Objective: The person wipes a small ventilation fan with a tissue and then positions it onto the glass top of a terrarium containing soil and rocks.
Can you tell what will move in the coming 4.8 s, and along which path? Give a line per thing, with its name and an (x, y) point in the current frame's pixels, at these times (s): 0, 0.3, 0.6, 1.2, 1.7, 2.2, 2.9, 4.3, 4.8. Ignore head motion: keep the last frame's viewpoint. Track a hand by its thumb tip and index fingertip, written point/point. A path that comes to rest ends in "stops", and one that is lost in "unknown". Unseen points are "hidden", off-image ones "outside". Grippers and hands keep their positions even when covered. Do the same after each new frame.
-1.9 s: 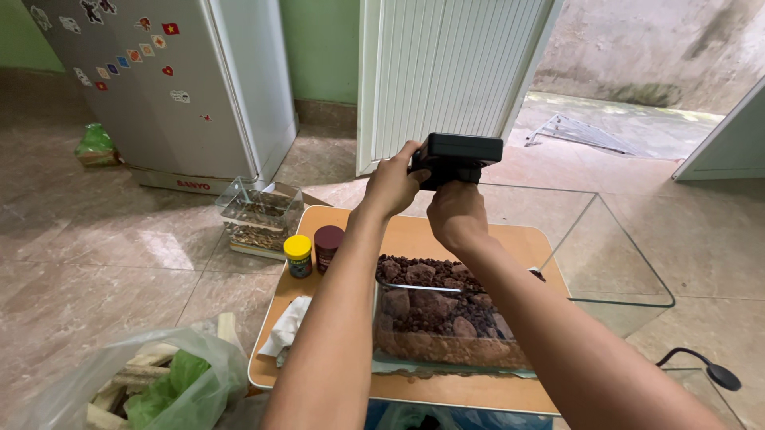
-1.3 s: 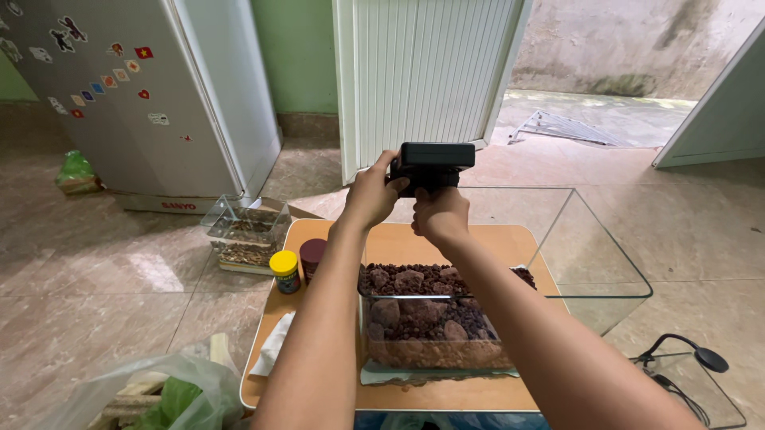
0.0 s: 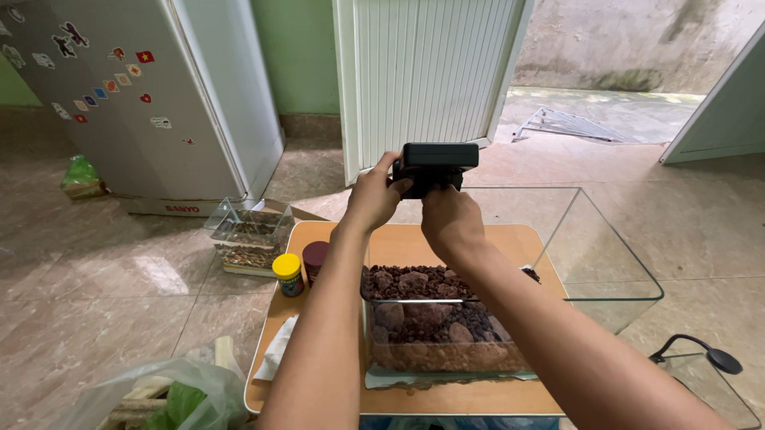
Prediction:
small black clip-on fan: (436, 161) (436, 163) (436, 163) (436, 162) (437, 162) (435, 163) (436, 179) (436, 163) (439, 162)
left hand: (408, 183)/(407, 164) (408, 186)/(406, 166) (408, 184)/(407, 165) (409, 184)/(408, 164) (408, 184)/(407, 163) (409, 184)/(407, 165) (405, 187)/(410, 170) (410, 181)/(400, 177) (411, 180)/(401, 179)
right hand: (430, 206)/(436, 217) (419, 200)/(410, 219) (416, 197)/(432, 219) (431, 193)/(423, 205) (429, 203)/(436, 198) (425, 208)/(433, 203) (421, 210)/(434, 210) (428, 205)/(437, 195) (435, 206)/(432, 212)

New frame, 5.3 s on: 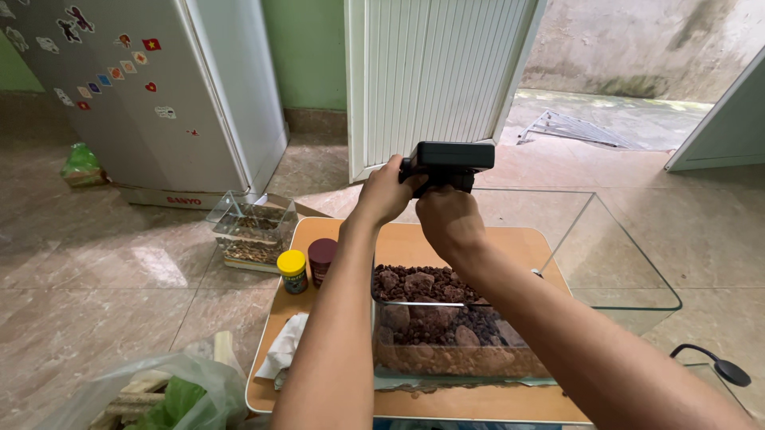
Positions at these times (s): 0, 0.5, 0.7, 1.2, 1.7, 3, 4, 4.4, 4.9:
small black clip-on fan: (451, 160) (454, 158) (454, 161) (451, 167) (455, 182) (455, 181) (462, 131) (449, 131) (406, 178)
left hand: (421, 179)/(409, 180) (422, 178)/(414, 179) (419, 180)/(412, 179) (419, 178)/(408, 175) (420, 184)/(419, 180) (427, 183)/(426, 178) (427, 149)/(425, 149) (406, 146)/(403, 145) (358, 201)/(353, 207)
right hand: (439, 208)/(435, 214) (436, 192)/(437, 205) (448, 188)/(445, 196) (437, 191)/(428, 200) (430, 193)/(424, 208) (446, 197)/(434, 197) (430, 199)/(426, 195) (443, 178)/(442, 173) (384, 206)/(385, 196)

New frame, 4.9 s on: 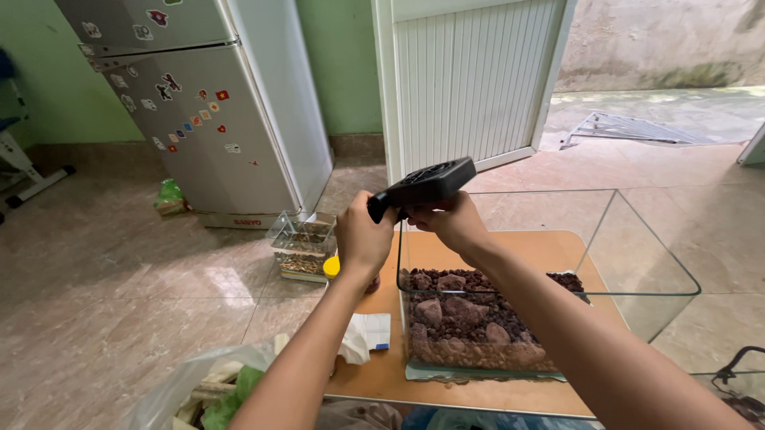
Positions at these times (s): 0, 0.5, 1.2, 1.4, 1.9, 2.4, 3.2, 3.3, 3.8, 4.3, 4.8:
small black clip-on fan: (428, 185) (436, 199) (438, 196) (444, 203) (445, 201) (448, 201) (445, 202) (443, 201) stops
left hand: (386, 208)/(382, 213) (399, 231)/(389, 205) (404, 230)/(397, 214) (407, 237)/(389, 212) (401, 202)/(400, 211) (409, 207)/(404, 222) (406, 206)/(409, 242) (406, 208)/(410, 245) (402, 208)/(412, 239) (397, 212)/(408, 245) (399, 211)/(408, 246)
right hand: (410, 211)/(411, 203) (407, 218)/(412, 197) (411, 235)/(419, 202) (411, 239)/(420, 208) (399, 233)/(415, 209) (396, 232)/(419, 214) (418, 234)/(428, 237) (420, 232)/(422, 237) (424, 235)/(415, 251) (419, 236)/(419, 240) (426, 243)/(423, 253)

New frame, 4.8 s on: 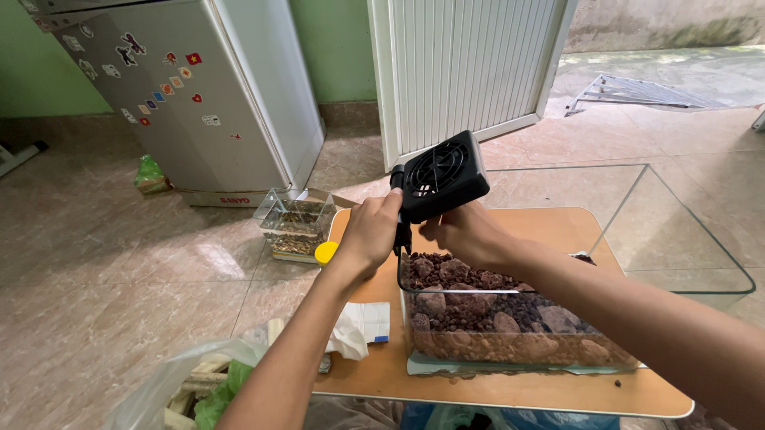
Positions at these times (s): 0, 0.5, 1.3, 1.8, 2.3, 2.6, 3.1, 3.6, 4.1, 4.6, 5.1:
right hand: (426, 224)/(423, 235) (425, 215)/(419, 232) (421, 210)/(419, 228) (422, 213)/(422, 226) (405, 214)/(409, 220) (394, 211)/(399, 216) (416, 217)/(421, 217) (423, 222)/(420, 220) (418, 223)/(416, 220) (415, 225)/(413, 223) (421, 218)/(418, 227)

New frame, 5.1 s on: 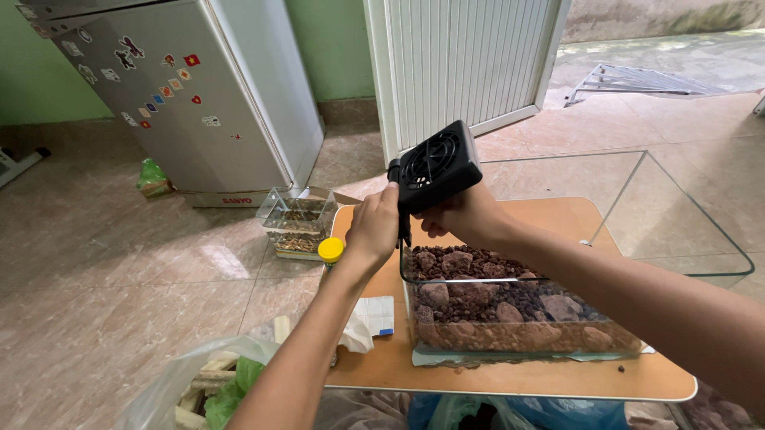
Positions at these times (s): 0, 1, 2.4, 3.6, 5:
small black clip-on fan: (435, 166) (435, 167) (441, 167) (452, 172) (449, 173)
left hand: (391, 182)/(405, 210) (395, 179)/(409, 211) (393, 179)/(411, 220) (404, 182)/(406, 204) (402, 184)/(396, 177)
right hand: (420, 212)/(418, 220) (423, 209)/(415, 226) (426, 198)/(419, 221) (437, 216)/(424, 222) (423, 210)/(421, 228)

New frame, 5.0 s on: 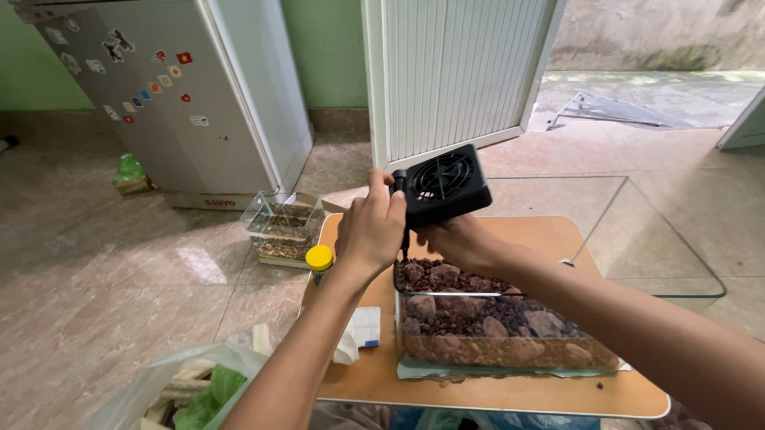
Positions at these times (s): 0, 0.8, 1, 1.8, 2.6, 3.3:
small black clip-on fan: (443, 185) (445, 184) (446, 184) (443, 183) (452, 196) (456, 201)
left hand: (398, 193)/(391, 187) (396, 193)/(391, 184) (399, 193)/(393, 185) (398, 192)/(390, 186) (404, 194)/(393, 201) (411, 196)/(396, 208)
right hand: (415, 221)/(412, 238) (420, 221)/(415, 241) (420, 218)/(417, 233) (417, 221)/(413, 237) (419, 229)/(416, 249) (509, 248)/(506, 251)

